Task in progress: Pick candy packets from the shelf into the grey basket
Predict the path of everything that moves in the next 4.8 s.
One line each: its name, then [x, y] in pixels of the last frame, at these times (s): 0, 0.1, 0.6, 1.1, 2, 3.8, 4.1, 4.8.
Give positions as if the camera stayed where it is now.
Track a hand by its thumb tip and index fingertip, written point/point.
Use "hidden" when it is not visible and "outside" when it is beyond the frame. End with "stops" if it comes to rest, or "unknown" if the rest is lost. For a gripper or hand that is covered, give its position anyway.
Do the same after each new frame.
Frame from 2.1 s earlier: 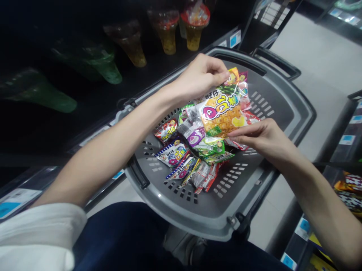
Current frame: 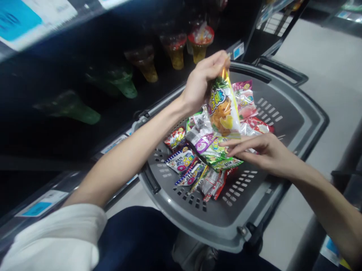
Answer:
yellow pineapple QQ candy packet: [223, 105] [206, 102] [182, 96] [188, 100] hidden [219, 138] [219, 137] [260, 112]
left hand: [223, 57]/[225, 77] [207, 42]/[213, 63] [177, 28]/[183, 55] [187, 18]/[191, 61] [280, 52]/[266, 62] outside outside [278, 128]/[273, 105]
right hand: [234, 155]/[227, 159] [231, 155]/[223, 157] [229, 157]/[219, 157] [227, 154]/[220, 141] unknown

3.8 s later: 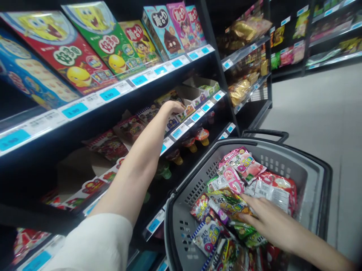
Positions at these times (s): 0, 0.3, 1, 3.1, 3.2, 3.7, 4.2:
yellow pineapple QQ candy packet: [229, 203] [229, 202] [240, 179] [175, 102] [177, 103] [171, 102] hidden
left hand: [184, 114]/[186, 112] [186, 115]/[184, 115] [246, 194]/[246, 172] [182, 109]/[182, 104] [185, 113]/[184, 109] [177, 117]/[182, 111] unknown
right hand: [242, 212]/[237, 201] [243, 212]/[237, 200] [241, 186]/[241, 174] [239, 203]/[234, 196] [238, 203]/[233, 197] [237, 204]/[233, 202] [238, 207]/[233, 202]

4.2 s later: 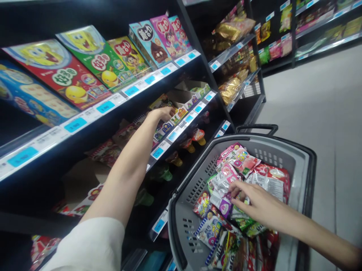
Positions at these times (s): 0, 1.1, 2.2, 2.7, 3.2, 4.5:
pink peach QQ candy packet: [242, 160] [242, 160] [230, 164] [225, 175] hidden [226, 176]
right hand: [233, 198]/[229, 195] [244, 228]/[244, 222] [239, 230]/[249, 232] [231, 201]/[239, 198] [228, 196]/[227, 188] [227, 197]/[227, 182]

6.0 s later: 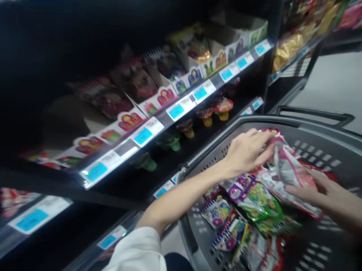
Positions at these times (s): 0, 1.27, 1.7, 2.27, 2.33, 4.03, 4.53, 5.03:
pink peach QQ candy packet: [291, 172] [278, 172] [141, 50] [141, 80] [141, 81] [131, 78] [133, 77] [135, 77]
left hand: [274, 144]/[273, 141] [256, 167]/[269, 158] [117, 47]/[126, 28] unknown
right hand: [283, 180]/[275, 158] [276, 185]/[284, 157] [272, 196]/[265, 177] [270, 201]/[259, 180] [270, 201]/[259, 180] unknown

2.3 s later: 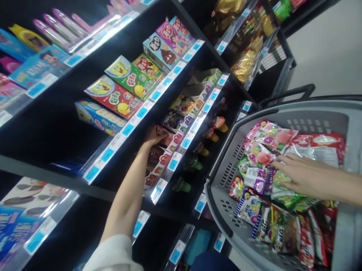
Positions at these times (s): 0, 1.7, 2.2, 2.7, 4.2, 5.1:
pink peach QQ candy packet: [259, 154] [259, 154] [259, 154] [259, 154] [259, 154] [252, 147]
left hand: [167, 136]/[160, 128] [178, 145]/[177, 143] [179, 142]/[174, 139] [174, 141]/[171, 138] [290, 191]/[298, 183] [263, 159]/[273, 153]

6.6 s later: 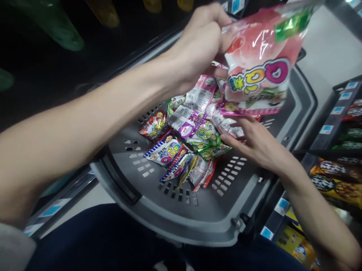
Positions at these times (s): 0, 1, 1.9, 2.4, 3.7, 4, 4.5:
pink peach QQ candy packet: [261, 64] [277, 88] [268, 113] [268, 112] [278, 92] [291, 112] [288, 116]
left hand: [232, 36]/[229, 30] [240, 109]/[240, 111] [247, 147]/[247, 140] [247, 146]/[251, 137] [257, 126]/[239, 129] [260, 135]/[250, 143] [257, 145]/[254, 150]
right hand: [222, 135]/[224, 124] [309, 88]/[286, 77] [296, 90]/[297, 92] [300, 87]/[299, 90] [297, 81]/[277, 86] [340, 67]/[281, 84] [316, 82]/[292, 90]

